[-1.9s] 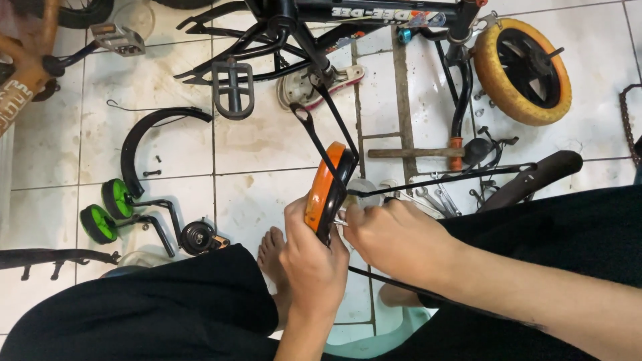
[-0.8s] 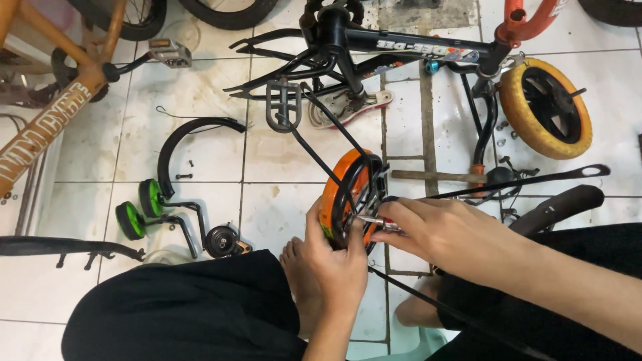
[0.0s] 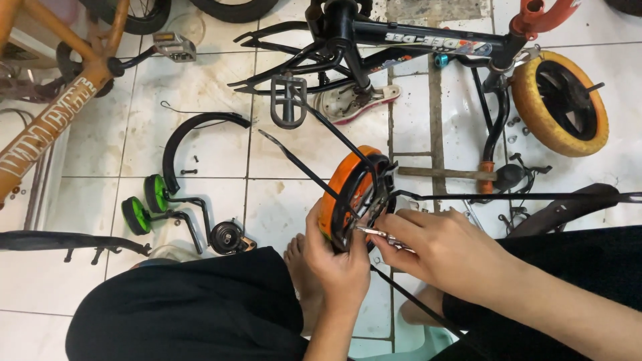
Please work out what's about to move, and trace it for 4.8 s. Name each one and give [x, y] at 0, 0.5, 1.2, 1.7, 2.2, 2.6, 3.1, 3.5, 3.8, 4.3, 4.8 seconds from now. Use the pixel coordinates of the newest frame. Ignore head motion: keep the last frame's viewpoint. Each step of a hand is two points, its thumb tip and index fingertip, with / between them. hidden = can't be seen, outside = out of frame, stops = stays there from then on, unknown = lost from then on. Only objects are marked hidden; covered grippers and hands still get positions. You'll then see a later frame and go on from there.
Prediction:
orange and black bicycle rack seat with metal struts: [355, 198] [355, 199] [362, 203] [367, 204] [372, 204] [379, 211] [384, 215] [377, 211] [374, 206] [362, 203] [363, 204]
short red-handled screwdriver: [389, 239] [375, 232] [396, 236] [405, 235] [387, 237] [398, 244] [399, 245] [390, 243] [419, 237] [396, 231] [393, 229]
left hand: [356, 229]/[332, 198] [359, 229]/[336, 195] [358, 234]/[343, 198] [365, 241]/[347, 202] [377, 231]/[351, 201] [373, 240]/[359, 205] [376, 241]/[367, 210] [370, 242]/[357, 209] [374, 236]/[358, 204] [366, 232]/[348, 201] [367, 231]/[347, 202]
right hand: [386, 246]/[387, 232] [381, 243]/[394, 233] [382, 240]/[387, 248] [379, 254]/[393, 236] [376, 258]/[402, 248] [395, 252]/[411, 261] [394, 263]/[405, 271] [396, 258]/[405, 269] [408, 256]/[396, 232] [384, 247]/[394, 216] [393, 246]/[384, 222]

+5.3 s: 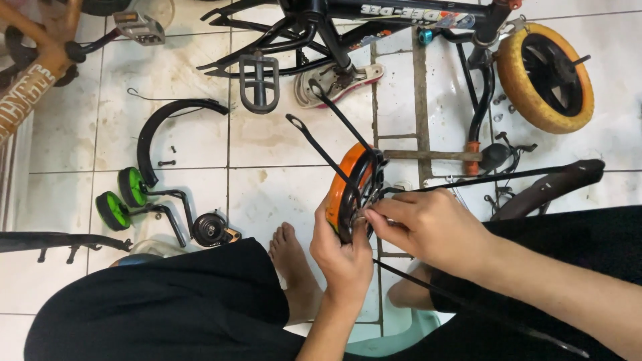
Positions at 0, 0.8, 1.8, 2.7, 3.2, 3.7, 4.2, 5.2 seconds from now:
orange and black bicycle rack seat with metal struts: [354, 193] [358, 191] [352, 192] [349, 196] [348, 200] [354, 221] [351, 227] [339, 185]
short red-handled screwdriver: [366, 214] [391, 216] [371, 217] [366, 215] [364, 214] [362, 212] [363, 215] [360, 211]
left hand: [362, 215]/[340, 191] [359, 220]/[341, 191] [356, 223]/[337, 188] [351, 230]/[335, 190] [350, 230]/[335, 194] [346, 226]/[335, 201] [341, 229]/[334, 210] [334, 222]/[321, 185]
right hand: [375, 220]/[379, 222] [378, 213]/[397, 245] [373, 225]/[384, 223] [371, 221]/[390, 219] [369, 221]/[390, 213] [370, 218]/[393, 213] [370, 221]/[389, 211] [360, 220]/[374, 229]

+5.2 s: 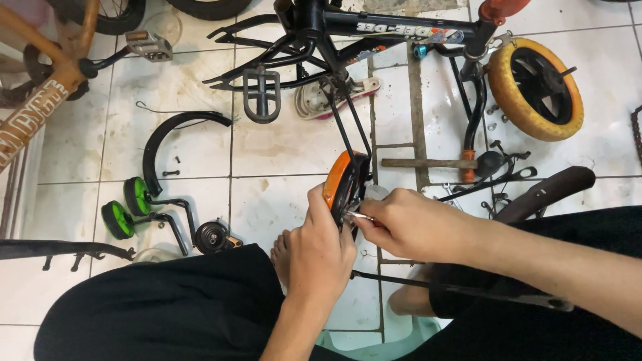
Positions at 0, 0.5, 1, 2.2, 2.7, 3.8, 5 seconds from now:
short red-handled screwdriver: [364, 217] [354, 215] [352, 212] hidden [432, 205] hidden hidden
dark cloth rag: hidden hidden hidden [443, 230] [434, 226] [449, 222] [464, 209]
left hand: [339, 228]/[327, 192] [339, 229]/[321, 194] [338, 224]/[326, 193] [337, 214]/[323, 181] [347, 210]/[330, 180] [349, 212]/[332, 183] [357, 212]/[342, 181]
right hand: [364, 226]/[379, 235] [359, 222]/[381, 223] [358, 213]/[373, 214] [441, 202]/[437, 203] [443, 248]/[441, 237] [439, 209]/[437, 199] [456, 221]/[458, 226]

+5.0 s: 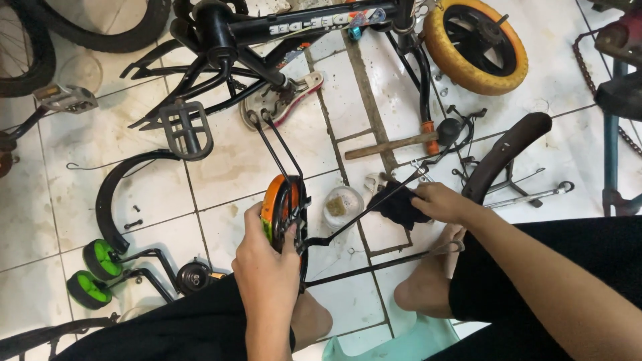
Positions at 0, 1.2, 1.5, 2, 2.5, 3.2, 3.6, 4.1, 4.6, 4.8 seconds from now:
short red-handled screwdriver: hidden [390, 196] [396, 173] [428, 107] [337, 222] [328, 220] [317, 227] [315, 222] stops
dark cloth rag: [396, 205] [405, 252] stops
right hand: [416, 201]/[421, 205] [399, 204]/[405, 202] [398, 169]/[402, 189] [426, 129]/[403, 106] [327, 235]/[324, 241] [325, 230]/[320, 239] [324, 231]/[325, 243] [326, 224]/[333, 241] [331, 228]/[335, 239] [334, 227]/[331, 241]

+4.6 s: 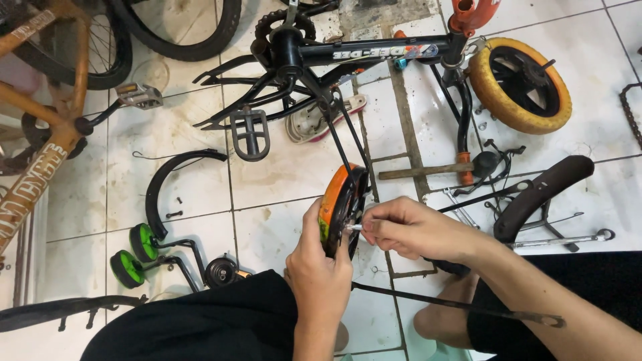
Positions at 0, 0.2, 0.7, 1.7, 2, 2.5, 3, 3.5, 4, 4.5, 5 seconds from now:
orange and black bicycle rack seat with metal struts: [342, 211] [342, 210] [342, 212] [341, 227] [347, 228] [364, 257] [373, 254] [378, 262] [378, 272] [362, 279] [358, 252]
short red-handled screwdriver: [362, 227] [365, 225] [376, 227] [353, 234] [366, 228] [359, 224] [358, 218] hidden hidden hidden [352, 211]
left hand: [341, 240]/[321, 198] [344, 236]/[323, 198] [343, 238]/[322, 198] [339, 248]/[323, 213] [347, 247]/[323, 196] [354, 241]/[321, 185] [355, 234]/[330, 184] [351, 235]/[332, 191] [357, 232]/[344, 195] [354, 236]/[353, 214] [344, 231]/[322, 174]
right hand: [377, 235]/[380, 245] [381, 234]/[376, 246] [371, 233]/[377, 247] [357, 244]/[376, 242] [373, 239]/[383, 241] [373, 236]/[390, 225] [377, 215]/[390, 213] [380, 208]/[391, 209] [368, 197]/[388, 203] [362, 186]/[377, 191] [373, 204]/[383, 205]

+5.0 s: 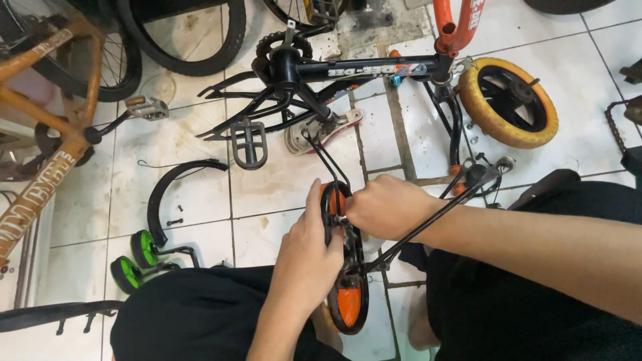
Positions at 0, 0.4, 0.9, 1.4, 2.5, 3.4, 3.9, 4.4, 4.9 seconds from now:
orange and black bicycle rack seat with metal struts: [347, 256] [326, 217] [312, 194] [311, 199] [316, 201] [320, 202] [326, 202] stops
short red-handled screwdriver: [343, 218] [351, 203] [353, 205] [361, 239] [356, 209] [351, 218] [352, 224] [354, 222] [361, 228]
left hand: [334, 236]/[315, 183] [327, 225]/[300, 187] [317, 225]/[284, 190] [315, 228]/[285, 201] [317, 228]/[291, 202] [319, 228]/[294, 201] [324, 228]/[300, 202] stops
right hand: [363, 212]/[373, 213] [348, 221]/[346, 205] [349, 228]/[342, 180] [345, 220]/[348, 235] [357, 216]/[343, 209] [354, 220]/[344, 228] [351, 219]/[354, 236] [352, 220]/[356, 236] [353, 216]/[350, 235]

